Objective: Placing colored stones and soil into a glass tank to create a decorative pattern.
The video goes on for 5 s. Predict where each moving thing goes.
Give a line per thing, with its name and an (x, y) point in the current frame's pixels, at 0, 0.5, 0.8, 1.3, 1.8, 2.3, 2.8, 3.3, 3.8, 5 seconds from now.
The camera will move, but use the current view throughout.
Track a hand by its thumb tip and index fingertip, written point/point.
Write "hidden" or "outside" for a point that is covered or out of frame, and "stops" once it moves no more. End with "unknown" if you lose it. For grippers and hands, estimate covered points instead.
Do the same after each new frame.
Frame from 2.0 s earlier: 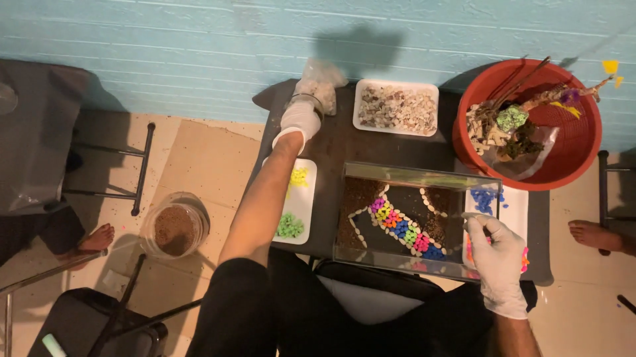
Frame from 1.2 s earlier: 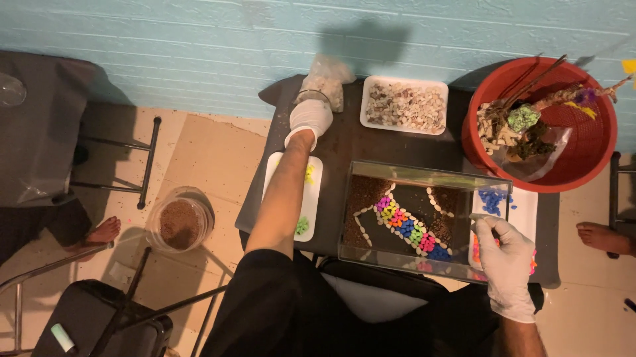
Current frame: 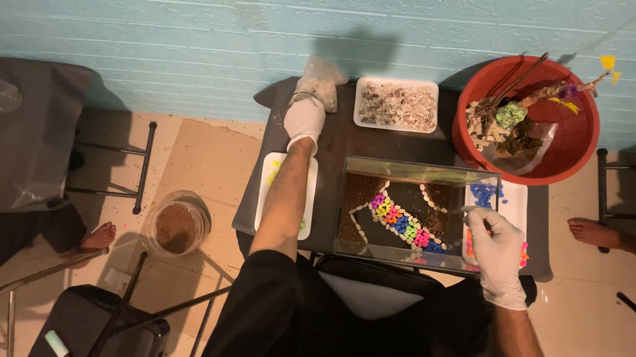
handful of brown soil granules: hidden hidden (309, 99) (372, 152) (434, 209) (418, 216) (433, 227) hidden hidden hidden
left hand: (308, 100)/(307, 105) (306, 88)/(306, 100) (299, 79)/(305, 90) (386, 127)/(371, 146) (453, 198)/(446, 207) (429, 211)/(424, 221) (444, 220)/(440, 228) (442, 221)/(443, 231) (445, 208)/(442, 228) (422, 191)/(409, 201)

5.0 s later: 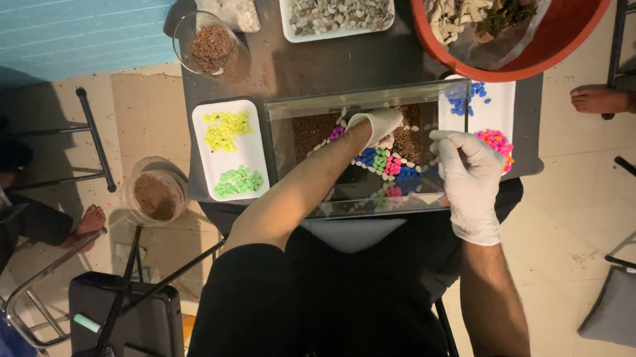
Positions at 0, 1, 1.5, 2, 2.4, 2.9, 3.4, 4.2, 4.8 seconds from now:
left hand: (393, 105)/(379, 122) (375, 101)/(369, 111) (374, 97)/(370, 107) (372, 94)/(367, 101) (374, 104)/(369, 100) (390, 111)/(388, 107) (285, 78)/(304, 72) (237, 54)/(228, 63) (230, 28)/(236, 27)
right hand: (443, 142)/(434, 141) (445, 137)/(436, 137) (443, 138)/(435, 138) (443, 136)/(435, 140) (441, 134)/(432, 137) (442, 131)/(433, 138) (442, 138)/(431, 140) (440, 132)/(428, 132) (441, 130)/(431, 130)

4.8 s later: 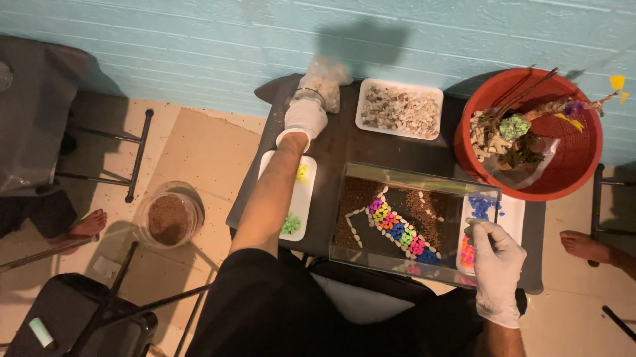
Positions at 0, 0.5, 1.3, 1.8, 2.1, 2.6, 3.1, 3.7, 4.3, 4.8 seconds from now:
handful of brown soil granules: hidden hidden hidden hidden hidden (302, 105) (313, 114) (402, 185) hidden hidden
left hand: (318, 111)/(320, 111) (319, 110)/(317, 111) (314, 108)/(313, 111) (316, 98)/(315, 103) (304, 87)/(310, 91) (295, 86)/(298, 91) (307, 96)/(308, 93) (420, 174)/(409, 183) (432, 227)/(424, 226) (431, 234)/(425, 243)

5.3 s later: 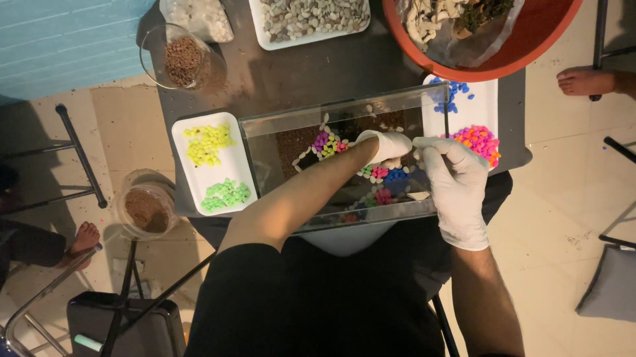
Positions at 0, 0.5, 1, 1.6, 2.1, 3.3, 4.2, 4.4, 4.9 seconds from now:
left hand: (400, 151)/(393, 163) (399, 151)/(385, 160) (384, 139)/(378, 152) (378, 118)/(382, 139) (368, 118)/(369, 136) (369, 131)/(364, 122) (360, 150)/(367, 122) (363, 140)/(370, 123) (376, 132)/(370, 132)
right hand: (426, 147)/(417, 142) (426, 149)/(418, 148) (425, 152)/(416, 151) (423, 153)/(416, 156) (423, 154)/(416, 157) (427, 155)/(418, 157) (427, 148)/(417, 151) (429, 147)/(420, 149) (430, 151)/(421, 156)

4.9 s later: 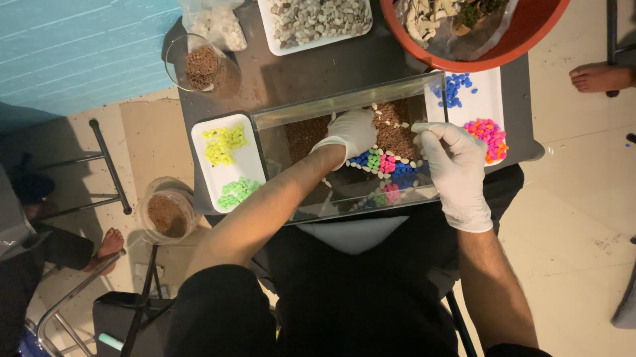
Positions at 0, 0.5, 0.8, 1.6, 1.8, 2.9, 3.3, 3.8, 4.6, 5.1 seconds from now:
left hand: (377, 125)/(372, 128) (369, 141)/(373, 133) (369, 147)/(368, 146) (382, 152)/(385, 145) (379, 152)/(381, 147) (231, 86)/(246, 90) (187, 45)/(192, 46) (217, 44)/(221, 42) (221, 44)/(221, 40) (217, 49)/(224, 52)

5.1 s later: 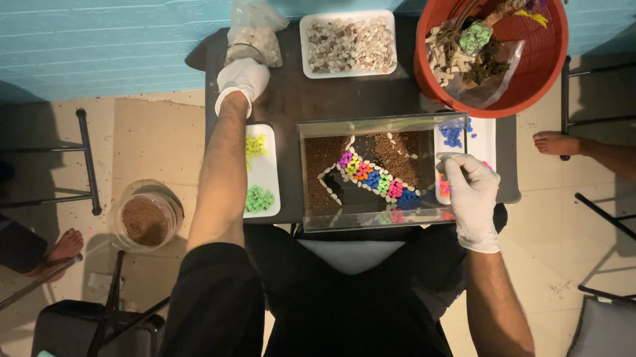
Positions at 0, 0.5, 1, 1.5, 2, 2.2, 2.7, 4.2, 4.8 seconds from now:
handful of brown soil granules: hidden hidden hidden (339, 122) (379, 146) (386, 148) hidden hidden hidden
left hand: (258, 68)/(260, 72) (254, 53)/(255, 64) (244, 19)/(247, 42) (340, 92)/(331, 112) (388, 128)/(387, 135) (397, 142)/(388, 147) (370, 144)/(371, 153) (367, 139)/(361, 150) (373, 133)/(361, 146)

